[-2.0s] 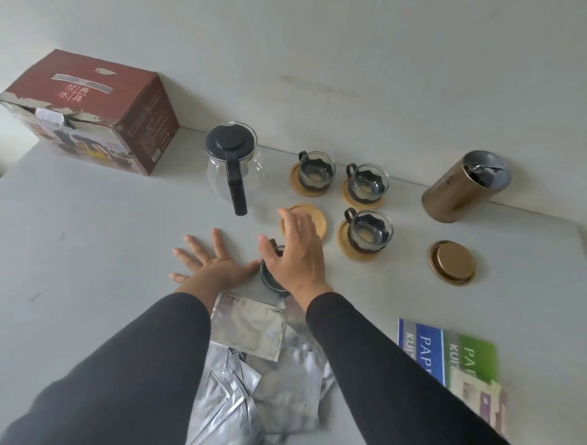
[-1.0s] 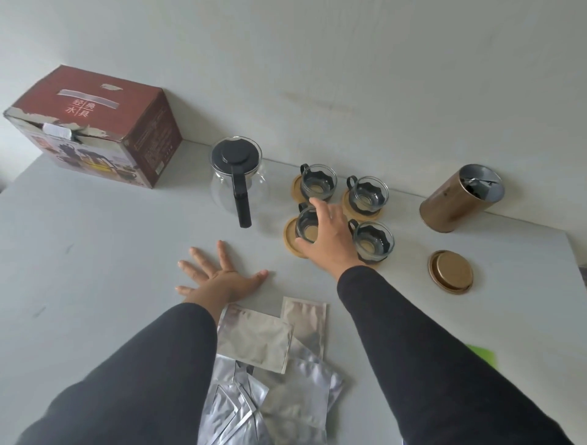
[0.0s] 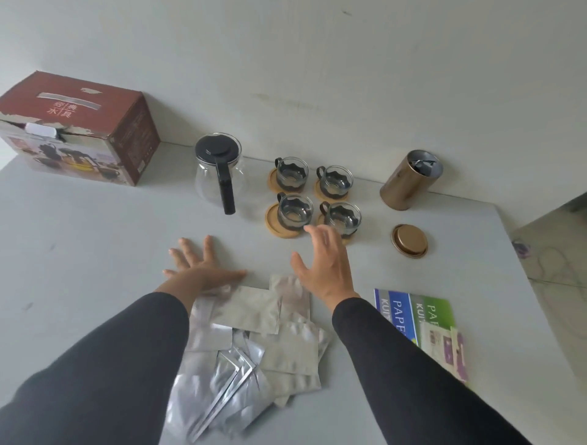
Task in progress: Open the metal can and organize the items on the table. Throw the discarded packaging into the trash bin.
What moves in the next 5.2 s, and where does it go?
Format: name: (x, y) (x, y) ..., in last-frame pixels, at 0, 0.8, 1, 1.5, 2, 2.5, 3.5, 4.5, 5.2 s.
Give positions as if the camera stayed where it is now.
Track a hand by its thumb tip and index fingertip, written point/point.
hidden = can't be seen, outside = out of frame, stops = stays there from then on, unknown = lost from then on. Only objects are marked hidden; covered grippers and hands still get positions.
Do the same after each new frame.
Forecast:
bunch of silver foil pouches: (252, 349) (258, 342) (253, 343) (251, 341) (248, 337) (253, 340) (480, 441) outside outside
left hand: (250, 271)/(209, 235) (263, 397)/(235, 306) (246, 411)/(240, 319) (259, 380)/(242, 320) (239, 377)/(229, 307) (240, 377)/(251, 321) outside outside outside
right hand: (295, 252)/(306, 230) (254, 344)/(292, 305) (254, 342)/(295, 294) (253, 359)/(271, 333) (248, 362)/(261, 349) (248, 381)/(261, 362) outside outside outside

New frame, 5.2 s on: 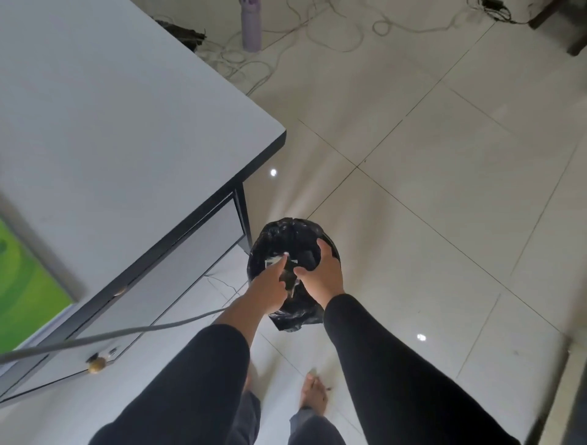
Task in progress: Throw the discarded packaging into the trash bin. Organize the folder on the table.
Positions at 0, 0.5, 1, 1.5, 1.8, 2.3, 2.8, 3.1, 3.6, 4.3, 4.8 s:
green Paperline receipt book: (23, 289) (23, 289) (23, 289) (23, 289) (72, 232) (97, 205) (47, 282) (49, 292) (63, 146) (59, 82) (30, 80)
left hand: (283, 279)/(286, 250) (296, 220)/(288, 172) unknown
right hand: (296, 267)/(317, 239) (342, 165)/(363, 136) unknown

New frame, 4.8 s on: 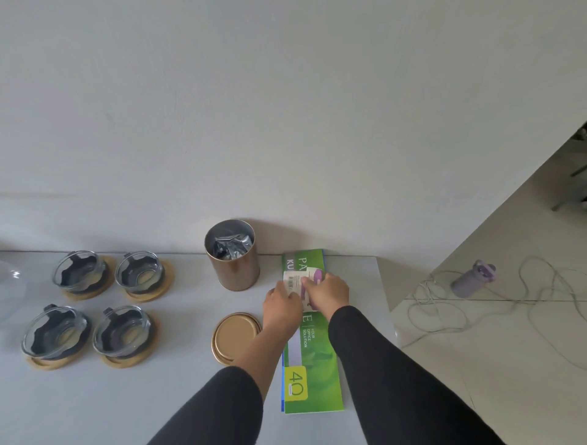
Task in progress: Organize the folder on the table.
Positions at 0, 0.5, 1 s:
green Paperline receipt book: (309, 332) (299, 338) (294, 333)
left hand: (288, 293)/(286, 289) (286, 293)/(271, 275) (281, 295)/(269, 275)
right hand: (303, 274)/(314, 285) (305, 278)/(311, 287) (292, 280)/(311, 264)

